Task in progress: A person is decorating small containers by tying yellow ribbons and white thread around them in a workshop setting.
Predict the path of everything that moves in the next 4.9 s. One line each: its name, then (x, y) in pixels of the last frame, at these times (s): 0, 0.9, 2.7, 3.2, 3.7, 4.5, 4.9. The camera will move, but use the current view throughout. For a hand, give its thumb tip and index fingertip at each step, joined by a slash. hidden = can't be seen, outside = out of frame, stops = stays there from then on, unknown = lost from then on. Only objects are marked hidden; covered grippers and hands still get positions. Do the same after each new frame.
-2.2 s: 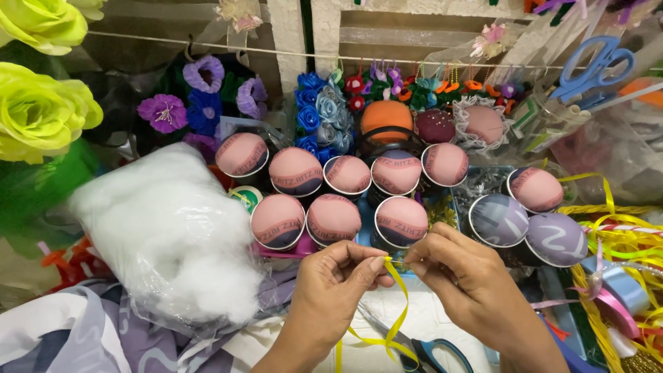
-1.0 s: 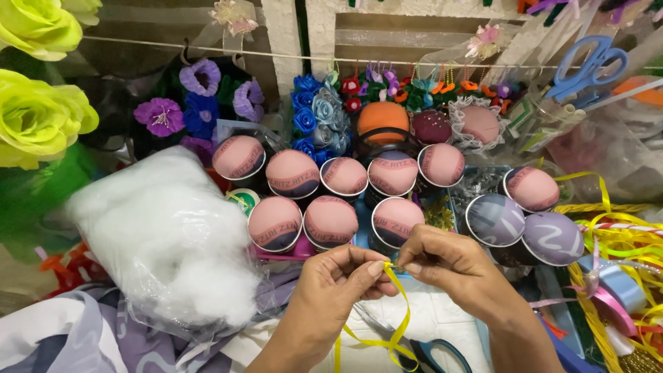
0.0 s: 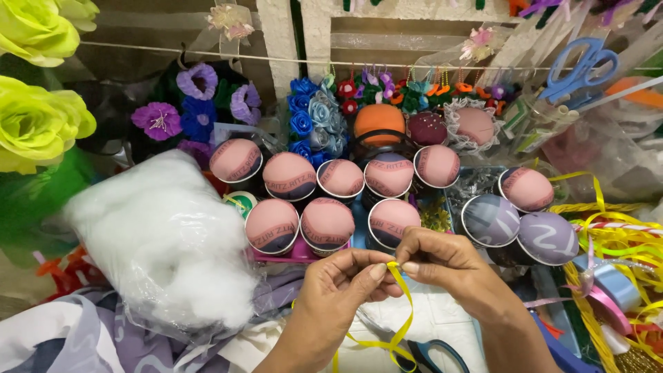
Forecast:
thin yellow ribbon: (410, 309) (398, 302) (355, 300) (337, 299) (375, 313) (385, 325) (384, 325)
needle with white thread: (399, 265) (396, 262) hidden hidden (521, 297) (404, 287) (402, 285)
left hand: (385, 268)/(394, 263) (382, 265)/(386, 263) (349, 243)/(352, 243) (327, 235)/(330, 236) (369, 264)/(373, 264) (387, 284)/(393, 285) (386, 280)/(393, 280)
right hand: (404, 266)/(403, 271) (402, 263)/(400, 256) unknown

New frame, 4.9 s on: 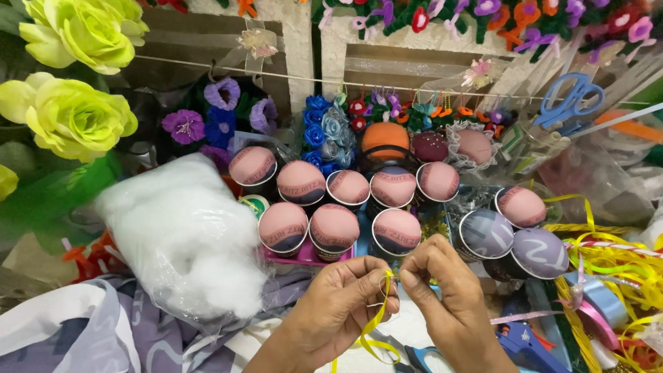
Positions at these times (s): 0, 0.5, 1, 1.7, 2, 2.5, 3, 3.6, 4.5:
thin yellow ribbon: (379, 316) (380, 314) (380, 312) (382, 311) (385, 312) (382, 306) (386, 307) (397, 309) (397, 308)
needle with white thread: (397, 277) (394, 274) (393, 271) (394, 272) (394, 273) (389, 269) (389, 267) (393, 264) (414, 247)
left hand: (383, 274)/(389, 276) (383, 274)/(390, 275) (383, 272)/(388, 273) (385, 273)/(390, 274) (387, 274)/(392, 276) (381, 267)/(386, 265) (382, 268)/(384, 263) (388, 269)/(390, 267) (389, 270)/(392, 269)
right hand: (404, 271)/(410, 286) (402, 270)/(406, 285) (401, 268)/(405, 283) (402, 268)/(405, 281) (402, 268)/(405, 280) (398, 264)/(397, 271) (398, 261)/(396, 268) (398, 262)/(399, 272) (408, 264)/(409, 241)

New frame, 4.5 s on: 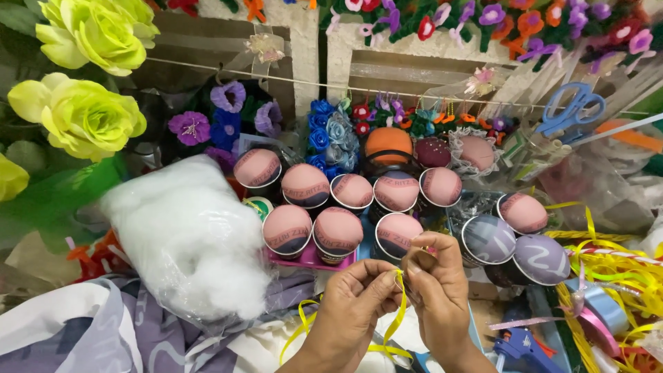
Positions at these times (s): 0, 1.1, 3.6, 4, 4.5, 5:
thin yellow ribbon: (401, 313) (399, 312) (375, 306) (392, 321) (384, 325) (378, 324)
needle with white thread: (418, 252) (408, 257) hidden (423, 280) (412, 278) (398, 281)
left hand: (393, 275)/(396, 274) (387, 267)/(388, 267) (361, 254)/(361, 255) (379, 276)/(388, 268) stops
right hand: (412, 269)/(413, 246) (412, 260)/(402, 255) unknown

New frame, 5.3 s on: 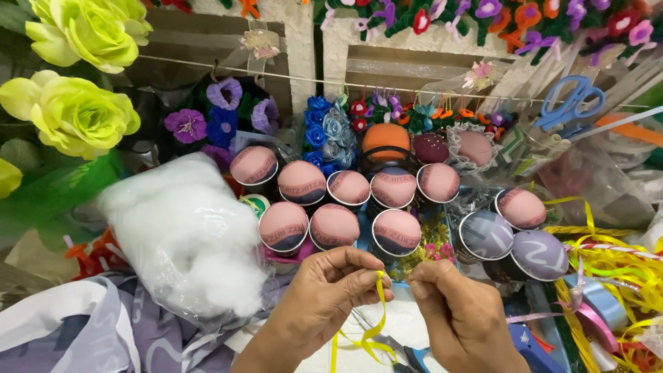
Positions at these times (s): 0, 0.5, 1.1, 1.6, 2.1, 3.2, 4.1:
thin yellow ribbon: (380, 321) (379, 322) (381, 322) (381, 319) (378, 317) (401, 306) (405, 305)
needle with white thread: (402, 279) (390, 278) (389, 276) (389, 275) (388, 274) (387, 259) (389, 260)
right hand: (418, 287)/(414, 284) (408, 289)/(396, 282) (406, 287)/(394, 283) (406, 283)/(396, 282) (402, 283)/(394, 282) (401, 271)/(391, 265) (400, 278)/(394, 270)

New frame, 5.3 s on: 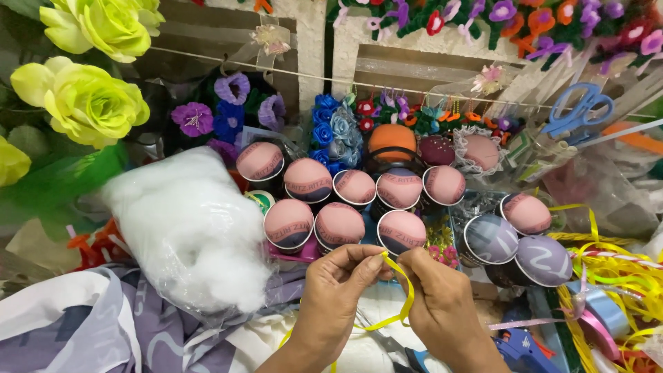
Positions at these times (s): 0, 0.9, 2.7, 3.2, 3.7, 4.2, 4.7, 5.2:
thin yellow ribbon: (408, 303) (387, 318) (337, 299) (368, 328) (389, 332) (386, 327) (371, 323) (373, 322)
needle with white thread: (394, 258) (398, 271) hidden (482, 297) (399, 295) (403, 288) (389, 287) (389, 287)
left hand: (379, 259)/(384, 252) (394, 277)/(398, 277) (309, 234)/(315, 230) (368, 291)/(371, 288) (379, 298)/(386, 289) (379, 290)/(387, 281) (377, 284)/(384, 276) (376, 283)/(383, 276)

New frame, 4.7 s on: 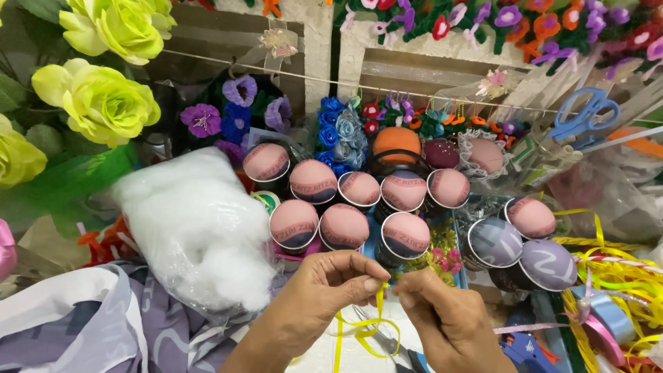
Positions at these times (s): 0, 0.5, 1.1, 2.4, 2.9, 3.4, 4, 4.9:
thin yellow ribbon: (373, 322) (376, 321) (380, 320) (396, 317) (398, 316) (411, 315) (410, 315) (401, 310)
needle with white thread: (392, 287) (391, 287) (392, 285) (394, 277) (396, 277) (398, 276) (396, 274) (390, 265)
left hand: (379, 283)/(386, 276) (379, 283)/(386, 275) (381, 283)/(389, 276) (384, 278)/(388, 269) (386, 278)/(388, 269) (389, 280)/(391, 270) (388, 277)/(391, 269) (380, 266)/(382, 260)
right hand: (405, 298)/(399, 293) (403, 295)/(402, 291) (403, 294)/(399, 291) (405, 283)/(400, 289) (405, 284)/(402, 292) (407, 283)/(406, 292) (401, 282)/(400, 289) (399, 285)/(389, 286)

